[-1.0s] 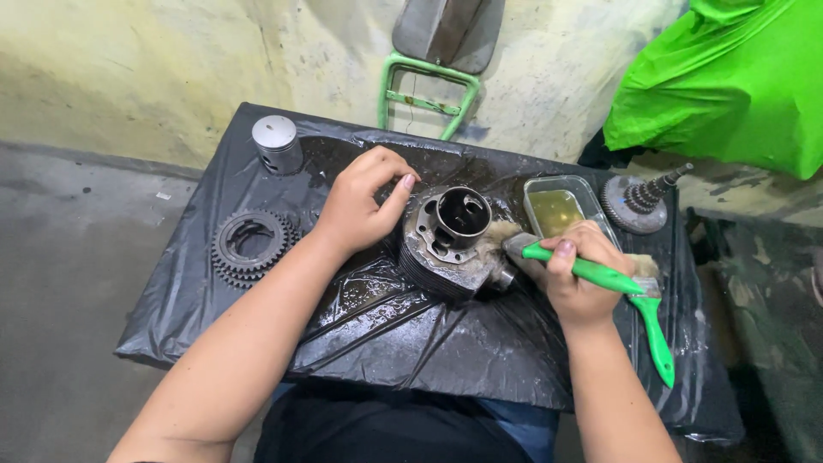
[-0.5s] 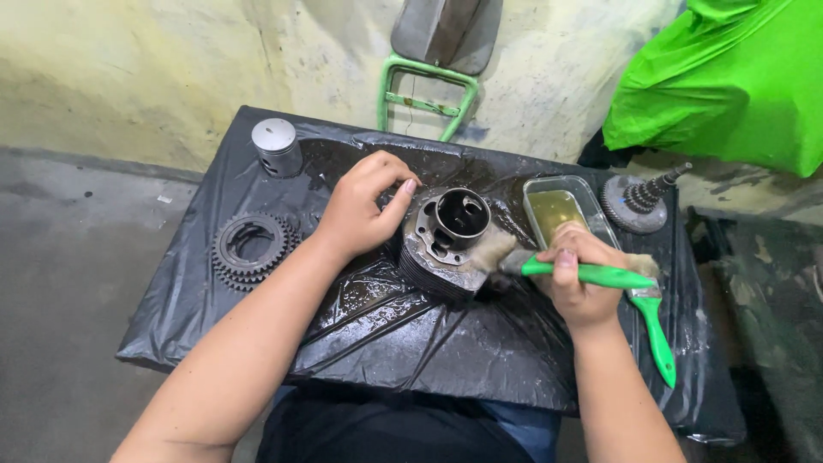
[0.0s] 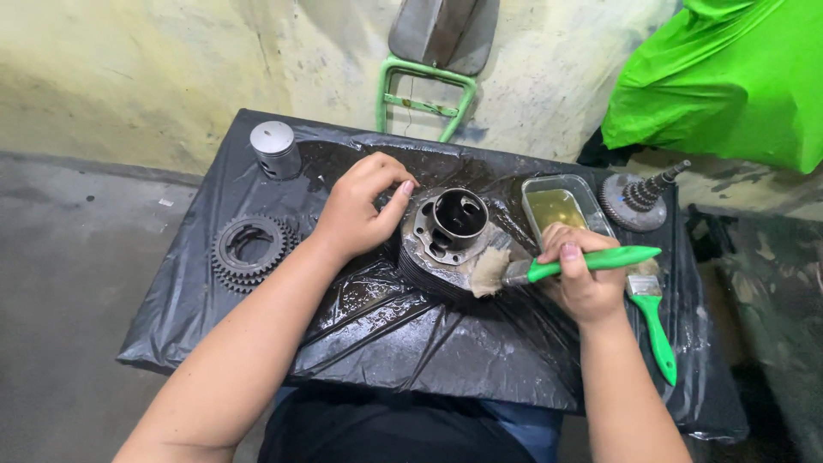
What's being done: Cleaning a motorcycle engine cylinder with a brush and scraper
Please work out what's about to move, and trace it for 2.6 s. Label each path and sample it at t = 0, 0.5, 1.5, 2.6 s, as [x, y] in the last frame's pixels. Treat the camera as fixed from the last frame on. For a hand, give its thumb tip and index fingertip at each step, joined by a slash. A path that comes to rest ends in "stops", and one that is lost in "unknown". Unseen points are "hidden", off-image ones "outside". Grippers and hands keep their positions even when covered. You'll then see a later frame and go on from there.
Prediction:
green-handled paintbrush: [567, 265] [580, 254] [576, 262] [550, 279]
right hand: [564, 242]/[542, 266] [583, 227]/[563, 247] [576, 238]/[557, 257] [542, 257]/[527, 275]

